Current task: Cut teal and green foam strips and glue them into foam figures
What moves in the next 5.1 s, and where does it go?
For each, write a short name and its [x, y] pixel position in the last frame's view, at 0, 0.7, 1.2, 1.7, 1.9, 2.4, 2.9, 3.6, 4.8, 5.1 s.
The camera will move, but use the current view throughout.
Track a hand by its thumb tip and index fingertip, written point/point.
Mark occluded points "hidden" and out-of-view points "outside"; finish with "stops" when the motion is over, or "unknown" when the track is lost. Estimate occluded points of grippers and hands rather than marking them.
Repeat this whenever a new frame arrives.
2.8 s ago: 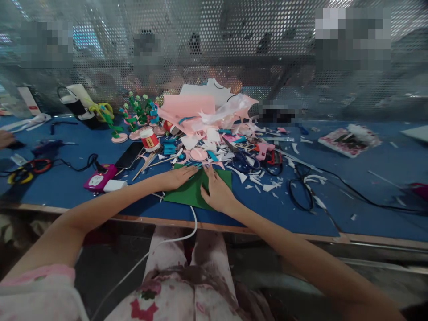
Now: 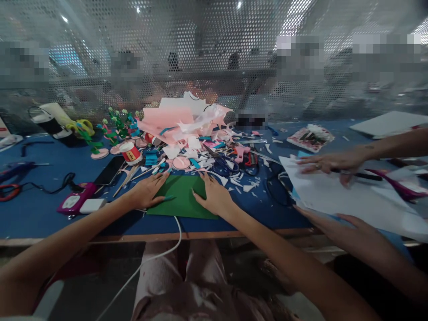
green foam sheet: [181, 196] [182, 196] [182, 197] [185, 197] [186, 197] [183, 196] [183, 197] [186, 200] [185, 152] [192, 143]
left hand: [165, 198]/[169, 175] [165, 197]/[166, 175] [164, 197]/[161, 173] [193, 203]/[197, 177] [191, 205]/[195, 175] [176, 201]/[179, 175] [170, 192]/[171, 166] [174, 187]/[179, 173] [179, 151]/[183, 144] [174, 126]/[180, 115]
right hand: [194, 192]/[200, 171] [194, 191]/[206, 172] [195, 193]/[207, 172] [195, 194]/[205, 170] [195, 194]/[204, 170] [194, 193]/[206, 169] [195, 192]/[207, 170] [222, 172]/[222, 168] [203, 145]/[199, 146] [202, 149]/[204, 145]

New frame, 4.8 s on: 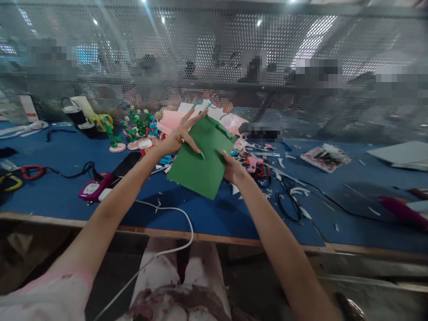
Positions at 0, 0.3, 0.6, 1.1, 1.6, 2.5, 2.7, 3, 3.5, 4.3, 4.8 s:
green foam sheet: [203, 155] [209, 147] [211, 145] [209, 120] [207, 132] [203, 140] [206, 137] [202, 140] [203, 134] [194, 169] [195, 168]
left hand: [199, 153]/[202, 147] [197, 129]/[202, 119] [198, 145]/[195, 146] [198, 146]/[200, 142] [206, 151]/[208, 152] [182, 131]/[188, 115] [172, 130]/[183, 123] [183, 146]/[188, 134] [188, 125]/[183, 125] [196, 164]/[206, 147] [198, 166]/[200, 164]
right hand: [220, 150]/[216, 151] [219, 154]/[221, 151] [220, 153]/[220, 151] [223, 152]/[225, 151] [221, 153]/[223, 149] [227, 156]/[227, 154] [229, 155]/[229, 153] [225, 157]/[224, 155] [245, 161]/[229, 141] [210, 163]/[217, 153] [216, 157]/[219, 153]

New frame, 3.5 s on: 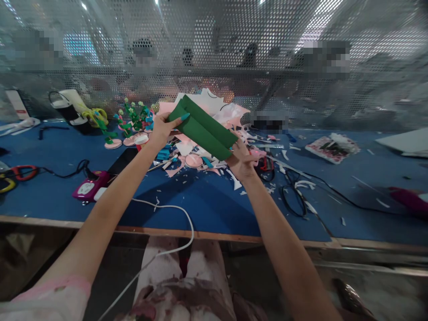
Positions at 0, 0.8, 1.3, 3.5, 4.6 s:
green foam sheet: [202, 128] [193, 165] [195, 164] [196, 165] [198, 161]
left hand: [186, 118]/[180, 118] [195, 159]/[205, 141] [197, 161]/[199, 159] [200, 154]/[206, 149] unknown
right hand: [249, 156]/[230, 134] [210, 158]/[218, 147] [216, 152]/[220, 148] [221, 149]/[220, 145] [227, 147]/[227, 141]

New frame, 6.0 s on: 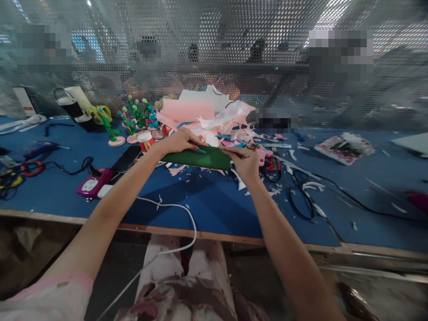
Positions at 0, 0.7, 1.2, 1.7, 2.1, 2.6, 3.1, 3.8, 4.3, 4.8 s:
green foam sheet: [198, 158] [197, 157] [197, 158] [197, 157] [198, 157] [202, 145] [201, 134] [200, 154] [199, 158] [202, 161]
left hand: [197, 150]/[207, 145] [198, 148]/[205, 146] [197, 148]/[205, 144] [198, 148]/[206, 146] [197, 146]/[206, 147] [199, 141]/[207, 143] [199, 146]/[205, 145] [195, 139]/[197, 141] [180, 145]/[185, 142] [179, 148]/[184, 146]
right hand: [225, 151]/[222, 147] [224, 150]/[222, 149] [226, 152]/[223, 147] [226, 153]/[223, 149] [227, 151]/[223, 150] [230, 151]/[225, 147] [237, 151]/[227, 150] [229, 153]/[230, 150] [228, 156]/[228, 149] [232, 156]/[231, 151]

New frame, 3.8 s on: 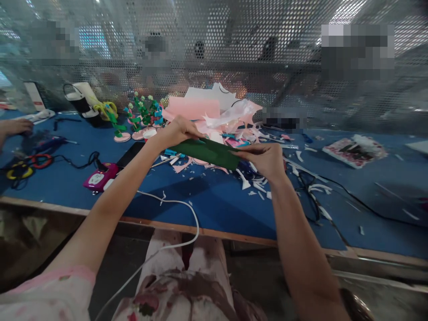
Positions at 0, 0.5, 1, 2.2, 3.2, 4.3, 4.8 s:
green foam sheet: [204, 152] [203, 156] [206, 160] [206, 161] [201, 184] stops
left hand: [200, 137]/[202, 139] [185, 142]/[190, 139] [184, 145]/[189, 143] [183, 147]/[188, 145] [172, 190]/[188, 188] [177, 187]/[186, 187] [172, 191]/[187, 192]
right hand: [234, 152]/[235, 149] [233, 154]/[233, 148] [237, 155]/[236, 150] [241, 157]/[239, 153] [238, 192]/[227, 191] [231, 191]/[230, 195] [232, 190]/[230, 197]

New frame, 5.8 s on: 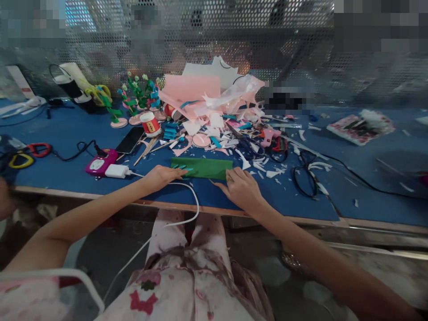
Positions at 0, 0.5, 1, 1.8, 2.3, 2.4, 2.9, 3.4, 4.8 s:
left hand: [176, 178]/[187, 172] [176, 175]/[186, 172] [175, 175]/[186, 172] [197, 179]/[209, 175] [196, 176]/[209, 175] [196, 177]/[208, 176] [196, 177]/[208, 176] [193, 175]/[203, 165] [193, 156]/[207, 150]
right hand: [215, 183]/[223, 180] [221, 192]/[223, 174] [225, 191]/[223, 174] [222, 191]/[224, 174] [220, 174]/[223, 175] [216, 167]/[218, 170] [195, 176]/[207, 151] [204, 179]/[220, 151] [217, 178]/[213, 153]

